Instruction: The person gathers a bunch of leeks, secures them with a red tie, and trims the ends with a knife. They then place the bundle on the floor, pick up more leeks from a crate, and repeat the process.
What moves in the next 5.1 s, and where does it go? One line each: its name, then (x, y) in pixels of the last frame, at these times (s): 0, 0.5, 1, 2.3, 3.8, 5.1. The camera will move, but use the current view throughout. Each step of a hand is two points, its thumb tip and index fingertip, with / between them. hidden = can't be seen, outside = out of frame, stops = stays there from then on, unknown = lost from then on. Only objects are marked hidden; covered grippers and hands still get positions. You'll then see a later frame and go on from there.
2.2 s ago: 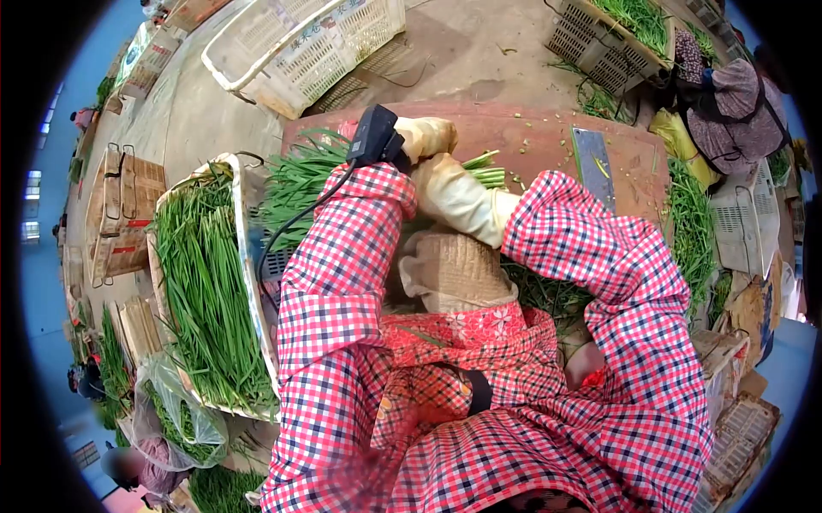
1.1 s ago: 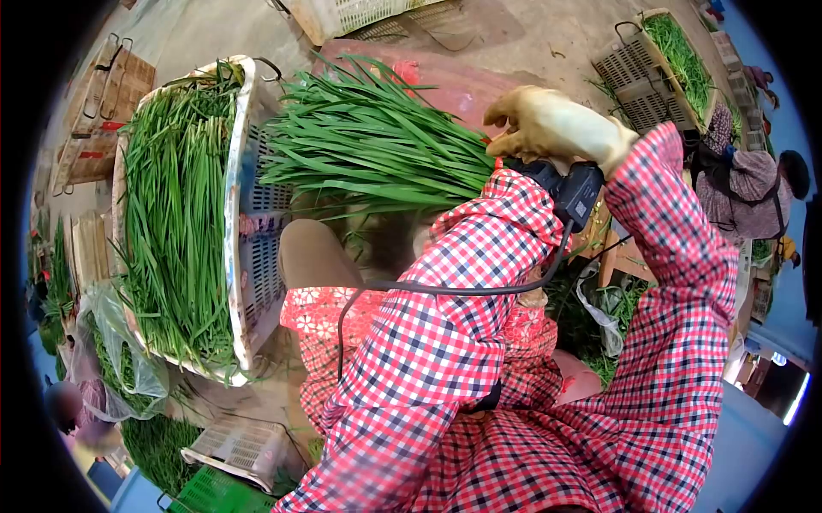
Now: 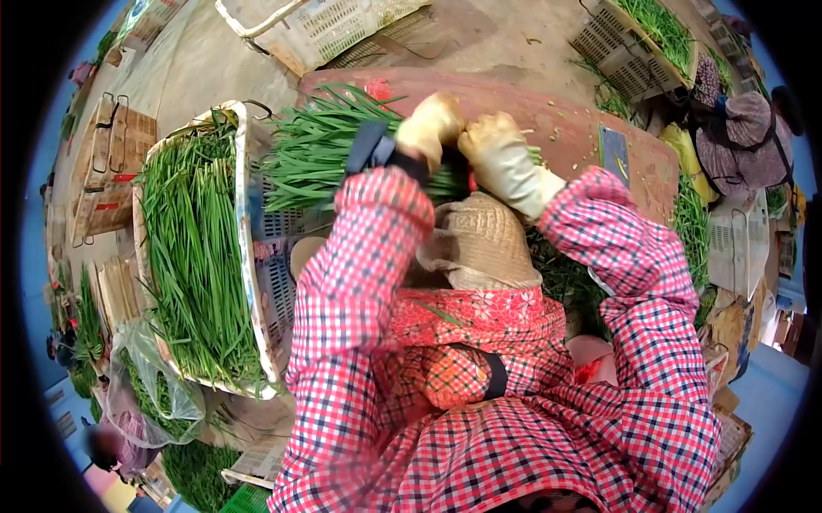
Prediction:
bundle of green leeks: (360, 144) (360, 144) (360, 144) (429, 165) (518, 165) (602, 226)
red tie band: (471, 180) (473, 173) (468, 162) (468, 167) hidden hidden
left hand: (451, 133)/(447, 127) (483, 152)/(479, 134) (459, 127)/(450, 128) (478, 197)/(473, 139) (492, 178)/(493, 139) (521, 211)/(598, 187)
right hand: (469, 144)/(468, 142) (462, 129)/(461, 120) (471, 140)/(471, 129) (503, 180)/(499, 175) (525, 178)/(538, 138) (601, 153)/(529, 177)

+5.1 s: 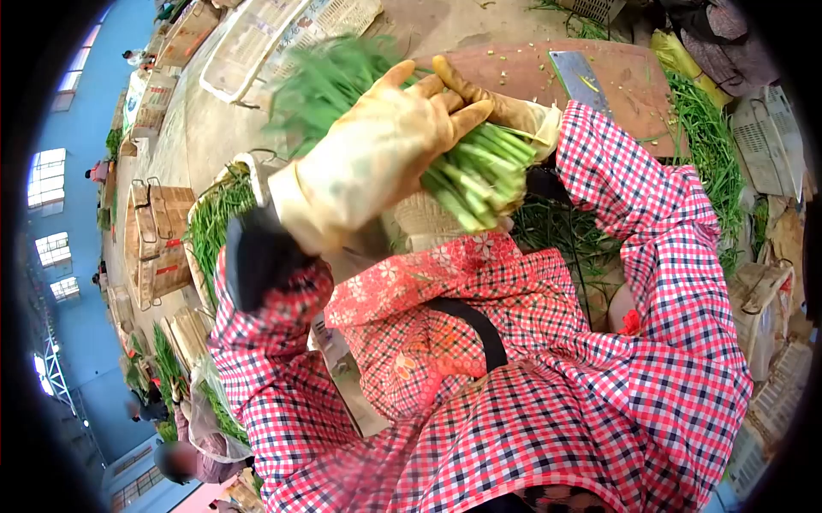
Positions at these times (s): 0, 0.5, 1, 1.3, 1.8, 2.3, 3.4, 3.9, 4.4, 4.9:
bundle of green leeks: (405, 128) (411, 97) (349, 112) (348, 16) (373, 28) (341, 66) (359, 135) (359, 136) (349, 143) (366, 135)
red tie band: hidden (422, 109) (397, 187) (408, 172) (417, 139) (435, 99) (414, 123) (415, 123) hidden hidden
left hand: (416, 155)/(484, 97) (373, 248)/(374, 176) (333, 152)/(366, 111) (387, 117)/(384, 64) (380, 103)/(406, 80) (334, 85)/(327, 45) (346, 179)/(353, 178) (303, 194)/(302, 199) (435, 151)/(419, 87) (438, 143)/(429, 85)
right hand: (462, 63)/(410, 122) (458, 112)/(438, 101) (397, 157)/(390, 122) (361, 76)/(386, 23) (422, 36)/(393, 17) outside (450, 149)/(436, 86) (451, 150)/(437, 88) (461, 138)/(438, 89) (519, 117)/(533, 68)

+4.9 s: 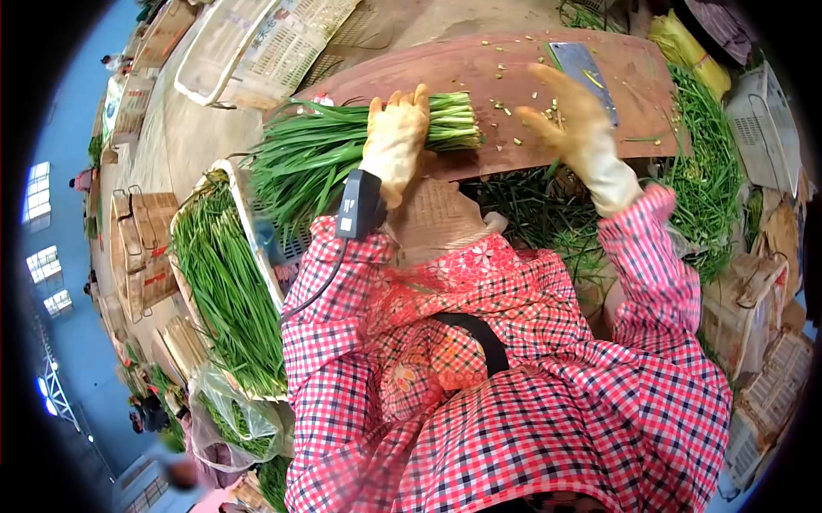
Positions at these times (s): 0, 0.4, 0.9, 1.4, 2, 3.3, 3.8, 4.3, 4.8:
bundle of green leeks: (353, 141) (364, 140) (361, 139) (364, 141) (367, 138) stops
cleaver with wooden handle: (584, 77) (582, 84) (589, 81) (487, 119) (485, 121) (487, 126) (476, 107) (455, 73) (479, 94)
left hand: (429, 147)/(419, 87) (442, 160)/(433, 86) (442, 141)/(426, 108) (450, 144)/(432, 95) (447, 139)/(435, 100) (450, 138)/(434, 103) (454, 134)/(437, 105) (451, 132)/(438, 100) (448, 139)/(438, 94)
right hand: (516, 122)/(532, 71) (584, 143)/(607, 132) (583, 130)/(602, 115) (512, 205)/(524, 182) (500, 194)/(513, 175) (494, 199)/(512, 179) (489, 186)/(502, 185) (462, 138)/(466, 133) (488, 168)/(499, 169)

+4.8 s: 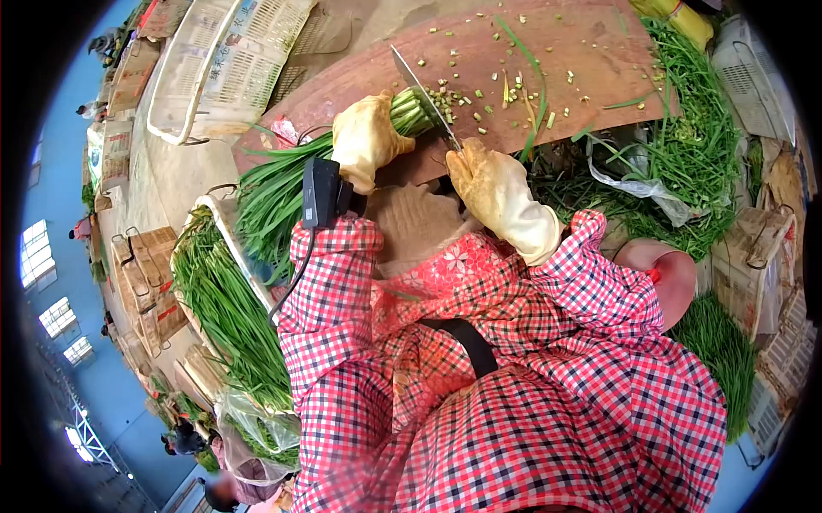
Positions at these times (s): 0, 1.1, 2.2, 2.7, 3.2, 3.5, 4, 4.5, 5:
bundle of green leeks: (324, 154) (330, 159) (364, 250) (371, 241) (350, 236) (360, 242) stops
red tie band: hidden (367, 157) (369, 260) (362, 260) (340, 270) (348, 278) (346, 270) (352, 274) (359, 277)
cleaver with wooden handle: (421, 92) (547, 60) (521, 75) stops
left hand: (406, 141)/(388, 97) (381, 165)/(356, 104) (413, 264)/(377, 191) (410, 264)/(383, 198) (381, 260)/(354, 219) (392, 264)/(358, 218) (387, 260)/(355, 213) (395, 262)/(361, 217) (402, 260)/(347, 209)
right hand: (450, 166)/(462, 164) (563, 117)/(563, 116) (437, 263)/(390, 241) (531, 174)/(519, 157) (422, 243)/(432, 222) (442, 224)/(455, 222) (689, 140)/(682, 124) (436, 278)/(419, 249) (387, 289)/(377, 266)

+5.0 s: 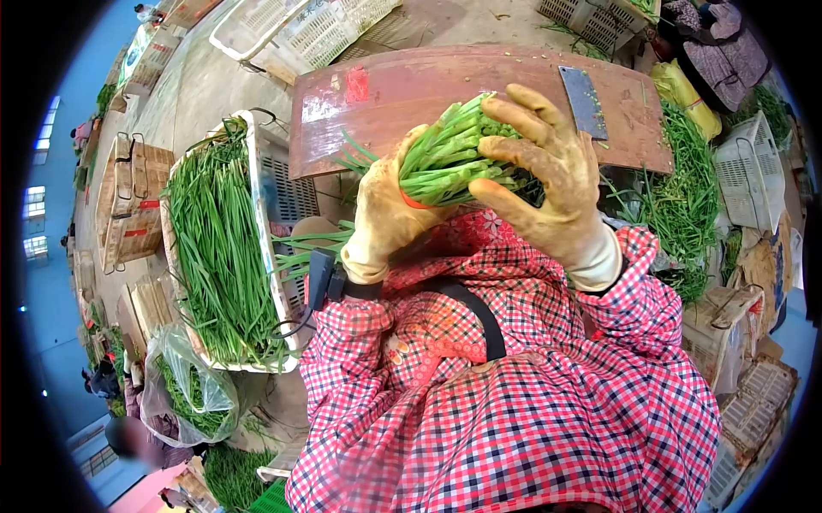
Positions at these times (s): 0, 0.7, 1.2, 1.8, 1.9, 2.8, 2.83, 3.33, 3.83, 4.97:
bundle of green leeks: (430, 167) (416, 172) (411, 175) (403, 173) (398, 168) (401, 168) (401, 168) (375, 191) (286, 188) (326, 419)
red tie band: (412, 201) (390, 206) (386, 207) (383, 205) (381, 203) (385, 200) (385, 201) (399, 207) (321, 188) (316, 416)
left hand: (464, 197)/(431, 132) (440, 207)/(416, 149) (438, 208)/(418, 161) (432, 208)/(413, 148) (431, 203)/(412, 151) (432, 205)/(411, 147) (431, 206)/(410, 146) (402, 210)/(380, 150) (293, 215)/(259, 122) (341, 414)/(333, 422)
right hand: (482, 183)/(497, 145) (597, 136)/(592, 125) (480, 136)/(467, 113) (470, 176)/(476, 139) (466, 166)/(473, 139) (603, 86)/(604, 88) (644, 84)/(639, 82) (626, 145)/(631, 130) (358, 251)/(358, 133) (369, 299)/(355, 288)

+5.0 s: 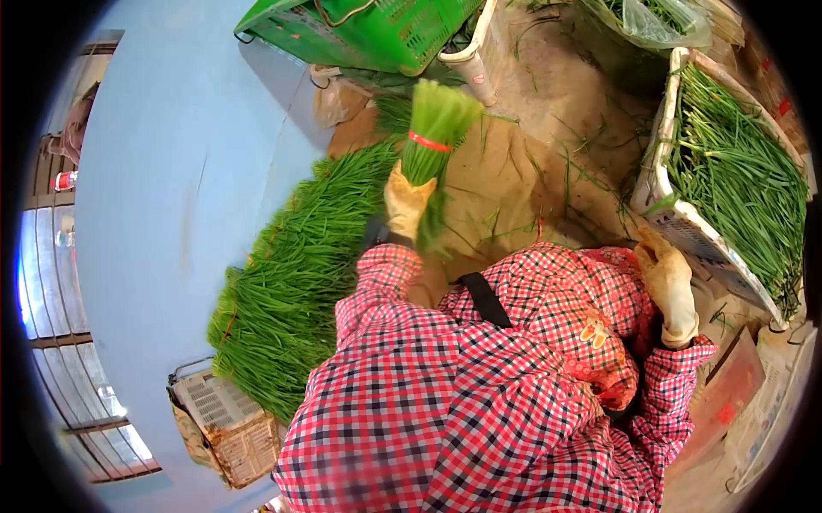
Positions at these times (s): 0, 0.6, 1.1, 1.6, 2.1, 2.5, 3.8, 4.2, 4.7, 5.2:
bundle of green leeks: (428, 156) (395, 149) (395, 149) (395, 149) (395, 149) (390, 152) (382, 117) (382, 117) (393, 140) (423, 129)
red tie band: (429, 142) (408, 161) (408, 161) (408, 161) (408, 161) (409, 173) hidden (408, 170) (411, 175) (446, 154)
bundle of green leeks: hidden (411, 121) (411, 121) (411, 121) (411, 121) (411, 121) (405, 122) (434, 118) stops
left hand: (436, 175)/(416, 162) (387, 176)/(372, 165) (443, 208)/(441, 199) (447, 228)/(457, 223) (415, 215)/(402, 213) (412, 198)/(387, 204) (432, 134)/(416, 139) (471, 137)/(464, 154) (426, 172)/(412, 184) (461, 157)/(450, 157)
right hand: (642, 250)/(646, 230) (660, 262)/(664, 243) (725, 239)/(726, 212) (670, 196)/(671, 189) (691, 207)/(696, 193) (721, 234)/(723, 219) (733, 264)/(742, 245) (729, 253)/(737, 231) (728, 249)/(738, 228) (726, 245)/(735, 222)

